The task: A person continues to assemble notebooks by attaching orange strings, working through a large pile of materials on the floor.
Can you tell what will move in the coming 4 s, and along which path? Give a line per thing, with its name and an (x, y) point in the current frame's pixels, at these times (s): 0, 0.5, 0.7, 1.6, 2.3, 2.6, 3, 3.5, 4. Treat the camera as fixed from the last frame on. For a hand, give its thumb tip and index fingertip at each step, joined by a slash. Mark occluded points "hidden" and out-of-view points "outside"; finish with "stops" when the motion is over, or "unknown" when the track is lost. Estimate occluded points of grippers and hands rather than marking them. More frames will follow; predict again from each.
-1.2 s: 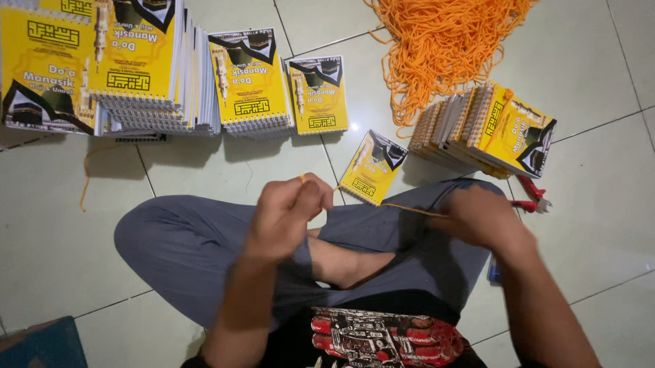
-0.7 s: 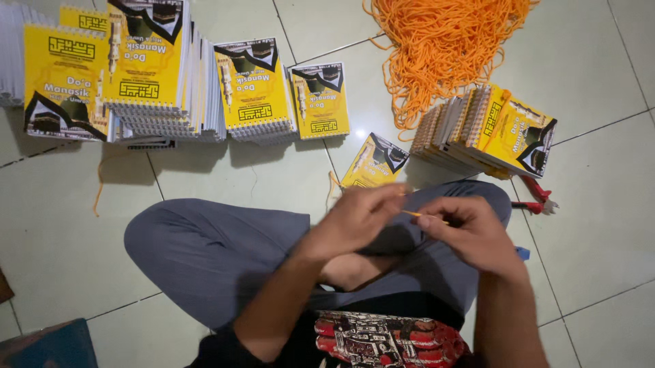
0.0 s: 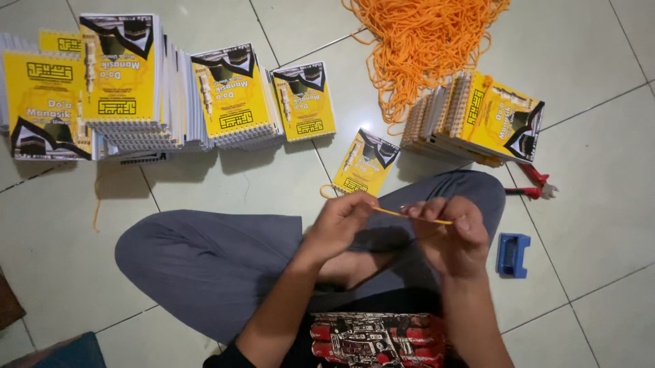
orange string: (394, 213) (390, 167) (364, 181) (372, 184) (365, 205) (366, 203) (365, 185) (358, 199) (364, 203)
left hand: (366, 211)/(378, 212) (335, 180)/(347, 185) (355, 183)/(358, 175) (373, 193)/(373, 183) (364, 213)/(368, 214) (361, 211)/(366, 213) (363, 196)/(368, 180) (374, 209)/(372, 200) (375, 207)/(376, 202)
right hand: (461, 230)/(455, 237) (391, 194)/(398, 179) (369, 192)/(378, 182) (376, 188)/(376, 193) (370, 213)/(365, 208) (374, 207)/(374, 205) (369, 201)/(369, 196) (377, 196)/(372, 195) (385, 202)/(385, 203)

